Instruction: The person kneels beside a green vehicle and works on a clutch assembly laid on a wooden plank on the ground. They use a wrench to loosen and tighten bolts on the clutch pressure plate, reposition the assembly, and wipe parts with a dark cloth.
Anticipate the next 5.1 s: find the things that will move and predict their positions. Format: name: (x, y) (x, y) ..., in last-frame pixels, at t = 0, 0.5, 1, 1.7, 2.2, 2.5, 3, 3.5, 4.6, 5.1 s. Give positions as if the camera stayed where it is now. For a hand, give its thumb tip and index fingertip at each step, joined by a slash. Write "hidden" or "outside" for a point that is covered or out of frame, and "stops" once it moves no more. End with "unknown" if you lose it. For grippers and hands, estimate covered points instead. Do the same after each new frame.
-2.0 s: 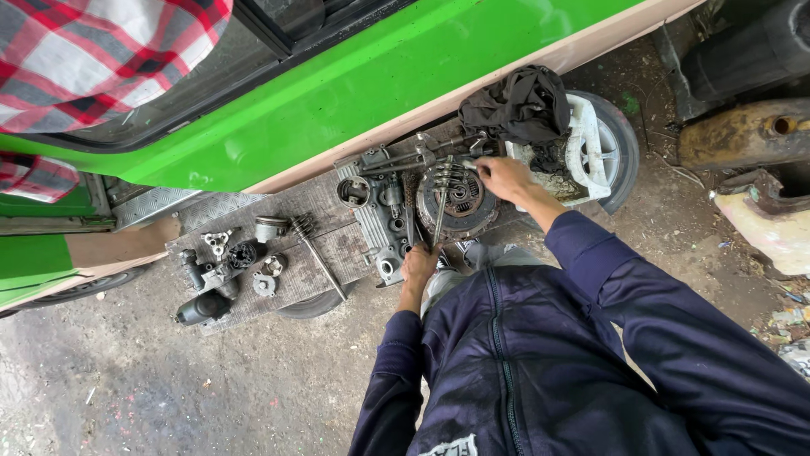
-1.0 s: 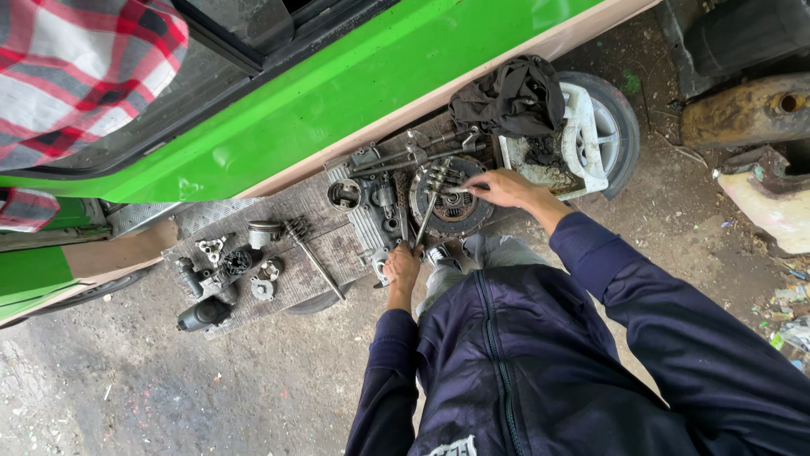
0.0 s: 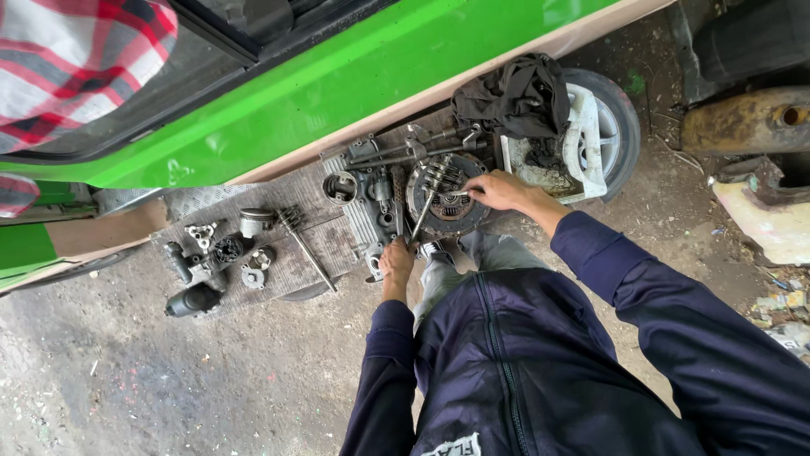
small thin cleaning brush: (459, 193) (458, 190) (452, 180) (451, 183) (449, 179) (448, 180) (467, 179) (460, 183) (457, 172) (449, 175)
right hand: (472, 196)/(466, 194) (466, 191)/(460, 187) (464, 186)/(464, 189) (457, 184)/(451, 192) (466, 191)/(460, 194) (466, 188)/(464, 197) (479, 181)/(473, 179) (466, 182)/(463, 182) (464, 173)/(460, 173) (463, 176)/(458, 176)

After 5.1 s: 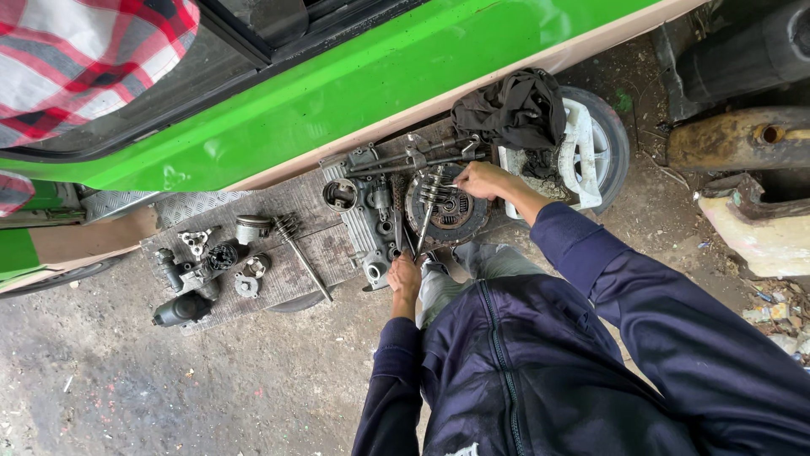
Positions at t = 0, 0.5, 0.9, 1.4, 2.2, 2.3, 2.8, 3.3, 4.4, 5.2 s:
small thin cleaning brush: (449, 185) (461, 186) (463, 187) (455, 176) (453, 192) (451, 198) (449, 204) (442, 226) (461, 192) (488, 190)
left hand: (427, 256)/(410, 256) (425, 252)/(411, 254) (426, 255)/(410, 254) (425, 257)/(408, 258) (431, 259)/(417, 268) (433, 258)/(420, 273) (431, 257)/(417, 266) (431, 256)/(413, 260) (432, 255)/(415, 251) (420, 232)/(410, 232)
right hand: (463, 186)/(459, 186) (473, 189)/(468, 192) (472, 188)/(468, 187) (467, 184)/(462, 182) (463, 203)/(458, 197) (459, 209)/(454, 201) (460, 211)/(450, 199) (457, 231)/(440, 217) (471, 201)/(461, 190) (495, 197)/(500, 197)

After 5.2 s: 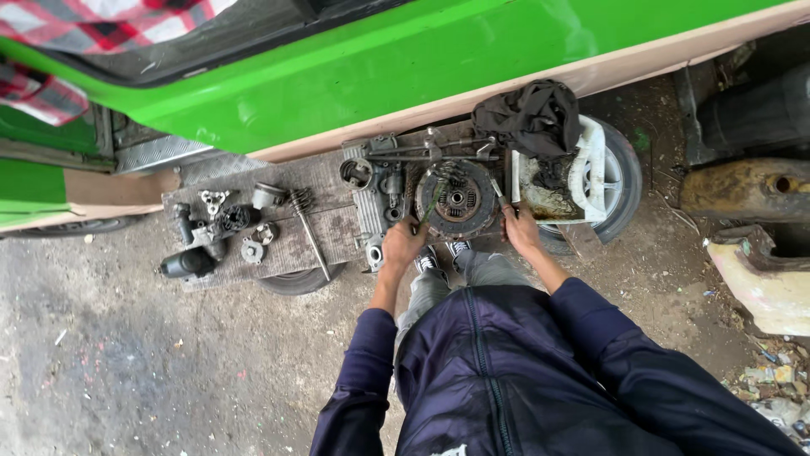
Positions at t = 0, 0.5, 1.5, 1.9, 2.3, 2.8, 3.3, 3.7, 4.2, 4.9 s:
metal rocker shaft with springs: (434, 198) (423, 167) (443, 206) (439, 206) (403, 192) (457, 212) stops
small thin cleaning brush: (500, 195) (501, 190) (483, 193) (499, 195) (511, 205) (510, 207) (487, 192) (489, 181) stops
left hand: (428, 224)/(418, 223) (404, 187)/(402, 183) (439, 237)/(426, 236) (437, 234)/(428, 236) (397, 231)/(388, 222) (429, 247)/(430, 235) (447, 250)/(435, 241) (445, 248)/(436, 236) stops
right hand: (506, 203)/(510, 205) (506, 198)/(506, 204) (488, 202)/(495, 199) (503, 204)/(509, 207) (514, 217)/(522, 220) (515, 218)/(524, 211) (492, 201)/(491, 193) (494, 191)/(494, 186) (486, 190)/(484, 189) (495, 192)/(492, 189)

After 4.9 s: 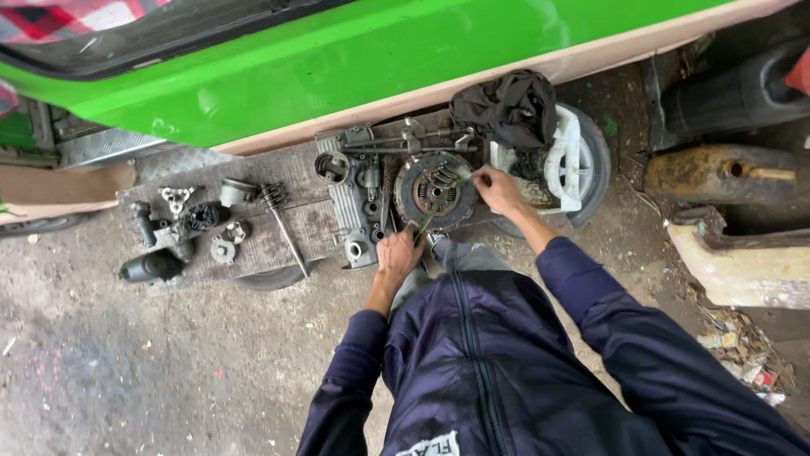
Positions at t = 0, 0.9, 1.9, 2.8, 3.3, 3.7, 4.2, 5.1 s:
metal rocker shaft with springs: (434, 209) (436, 189) (440, 189) (416, 204) (420, 216) (421, 215) (429, 213) (434, 218)
dark cloth: (508, 109) (508, 109) (522, 111) (475, 140) (466, 149) (459, 150) (457, 154) (452, 155)
left hand: (424, 236)/(414, 231) (423, 226)/(412, 229) (434, 226)/(434, 242) (417, 237)/(414, 242) (422, 235)/(419, 243) (424, 237)/(421, 243) (433, 225)/(432, 233) (446, 253)/(451, 254)
right hand: (474, 184)/(471, 180) (477, 163)/(482, 151) (563, 119)/(569, 102) (440, 182)/(435, 157) (435, 208)/(419, 199) (415, 198)/(407, 193) (416, 197)/(431, 200) (409, 178)/(422, 188)

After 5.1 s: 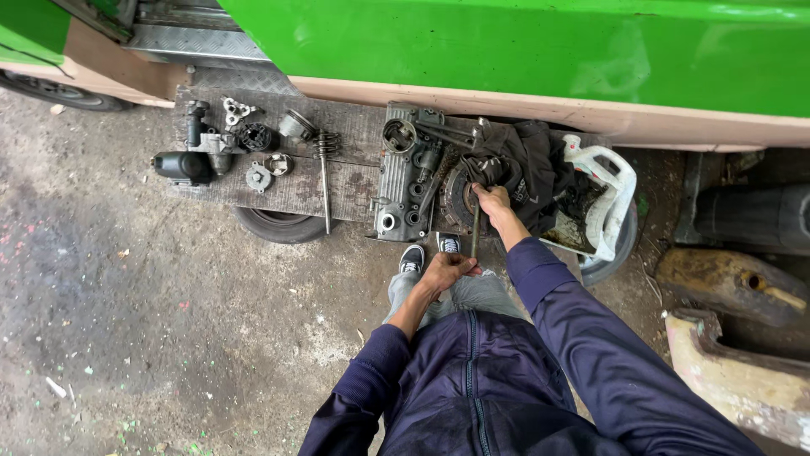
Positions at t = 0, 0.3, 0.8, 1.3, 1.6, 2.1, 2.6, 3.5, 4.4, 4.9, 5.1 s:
metal rocker shaft with springs: (476, 222) (479, 223) (481, 230) (488, 243) (488, 207) (483, 204) (472, 209) (445, 222) (452, 196) (470, 202) (486, 213)
dark cloth: (516, 168) (519, 167) (520, 177) (514, 181) (524, 192) (521, 186) (516, 188) (527, 170) (560, 167) (545, 172) (544, 172)
left hand: (478, 258)/(479, 262) (476, 264)/(473, 272) (483, 260)/(478, 262) (493, 257)/(487, 258) (496, 257)/(489, 259) (490, 268)/(477, 264) (472, 265)/(455, 269) (437, 268)/(425, 267) (434, 224)/(418, 242) (449, 229)/(428, 253) (458, 232)/(438, 259)
right hand: (468, 175)/(473, 190) (470, 183)/(475, 195) (473, 200)/(478, 218) (483, 220)/(490, 237) (501, 243)/(509, 251) (483, 239)/(491, 241) (471, 229)/(486, 226) (463, 187)/(459, 177) (614, 155)/(611, 153) (585, 176)/(581, 172) (577, 175)/(580, 174)

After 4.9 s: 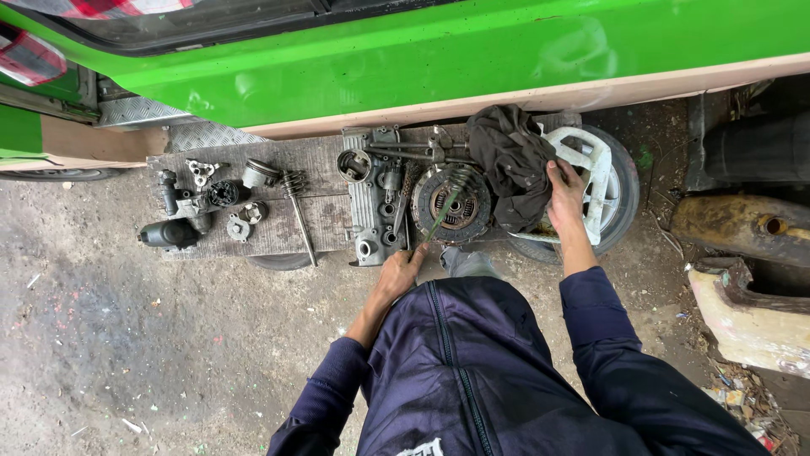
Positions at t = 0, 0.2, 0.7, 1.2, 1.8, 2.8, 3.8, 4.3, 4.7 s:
metal rocker shaft with springs: (442, 213) (460, 220) (444, 222) stops
left hand: (424, 246)/(412, 270) (434, 247)/(423, 274) (418, 246)/(404, 263) (411, 244)/(396, 251) (410, 239)/(395, 242) stops
right hand: (553, 163)/(552, 157) (546, 162)/(552, 157) (465, 204)/(465, 191) (460, 204)/(459, 195) (479, 201)/(479, 195) (474, 199)/(474, 181) (479, 203)/(474, 190) (485, 181)/(489, 172) (488, 179)/(497, 190)

